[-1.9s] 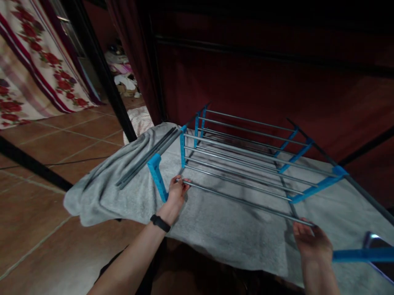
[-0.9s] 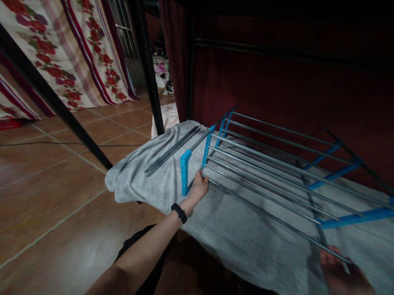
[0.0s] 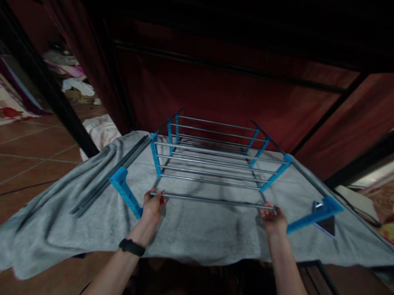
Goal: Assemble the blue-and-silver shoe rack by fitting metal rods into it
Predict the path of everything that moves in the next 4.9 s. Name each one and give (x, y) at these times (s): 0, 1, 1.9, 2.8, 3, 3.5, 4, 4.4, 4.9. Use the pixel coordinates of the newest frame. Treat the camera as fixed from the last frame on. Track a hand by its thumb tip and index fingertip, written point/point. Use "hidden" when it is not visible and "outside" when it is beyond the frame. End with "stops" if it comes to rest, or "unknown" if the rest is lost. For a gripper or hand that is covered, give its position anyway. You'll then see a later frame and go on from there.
silver metal rod: (212, 201) (210, 199) (210, 197) stops
left hand: (161, 193)/(155, 191) (160, 193)/(154, 191) (169, 195)/(171, 192) (169, 193)/(169, 192) (169, 193)/(169, 192) (166, 192)/(166, 192) (168, 195)/(170, 192) (170, 195)/(171, 192) (175, 197)/(175, 193)
right hand: (273, 209)/(275, 208) (273, 207)/(272, 204) (251, 201)/(252, 199) (269, 206)/(260, 202) (269, 206)/(261, 202) (268, 205)/(263, 199) (261, 202)/(262, 200) (260, 201)/(261, 200) (255, 202)/(257, 201)

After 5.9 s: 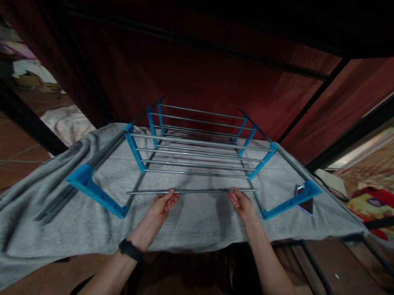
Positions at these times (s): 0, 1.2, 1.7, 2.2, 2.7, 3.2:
silver metal rod: (194, 191) (209, 200) (201, 209) (194, 223) (201, 235) (215, 238)
left hand: (175, 193)/(172, 193) (150, 199)/(154, 203) (144, 209)/(145, 210) (136, 220)/(134, 224) (141, 222)/(139, 226) (161, 229)/(156, 228)
right hand: (234, 190)/(237, 190) (243, 196)/(243, 195) (238, 205)/(239, 202) (236, 219)/(238, 218) (247, 237)/(249, 237) (258, 242)/(260, 243)

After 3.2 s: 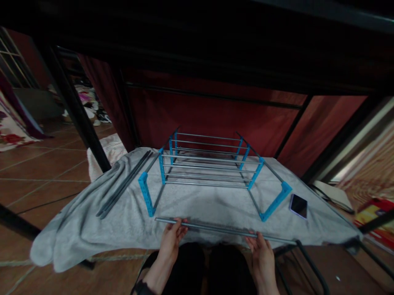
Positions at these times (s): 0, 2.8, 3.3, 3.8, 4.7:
silver metal rod: (222, 229) (226, 226) (226, 225) (223, 222) (204, 228)
left hand: (182, 222)/(179, 221) (185, 219)/(190, 218) (182, 221)/(189, 218) (181, 224)/(187, 215) (183, 244)/(184, 237)

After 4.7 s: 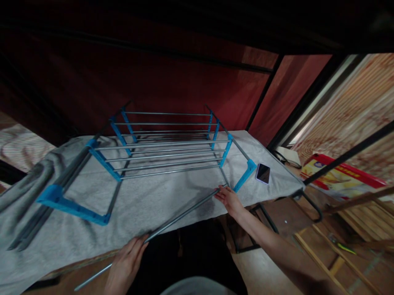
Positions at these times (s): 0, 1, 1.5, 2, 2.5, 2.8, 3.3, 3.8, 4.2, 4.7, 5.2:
silver metal rod: (169, 225) (176, 225) (175, 225) (174, 226) (166, 232) (156, 227) (132, 229) (97, 197) (168, 187) (165, 219) (179, 211)
left hand: (146, 248)/(149, 238) (152, 253)/(152, 249) (154, 253)/(153, 248) (153, 252)/(154, 248) (152, 246)/(154, 241) (150, 248)/(156, 238) (139, 229)/(147, 219) (102, 199)/(110, 182) (170, 192)/(175, 181) (181, 215)/(188, 208) (177, 215)/(185, 205)
right hand: (220, 187)/(222, 190) (215, 186)/(216, 183) (213, 187)/(215, 185) (213, 185)/(213, 184) (207, 192)/(207, 193) (208, 196)/(209, 197) (205, 202)/(204, 201) unknown

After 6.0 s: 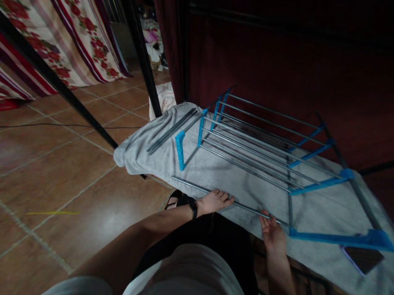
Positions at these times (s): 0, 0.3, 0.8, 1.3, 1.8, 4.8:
left hand: (223, 201)/(233, 200) (223, 202)/(233, 201) (223, 202)/(233, 201) (223, 202)/(232, 200) (212, 195)/(220, 192) (178, 167)/(179, 168)
right hand: (271, 216)/(271, 216) (271, 215)/(271, 216) (271, 216)/(272, 217) (275, 224)/(275, 224) (275, 223)/(274, 224) (282, 221)/(280, 227)

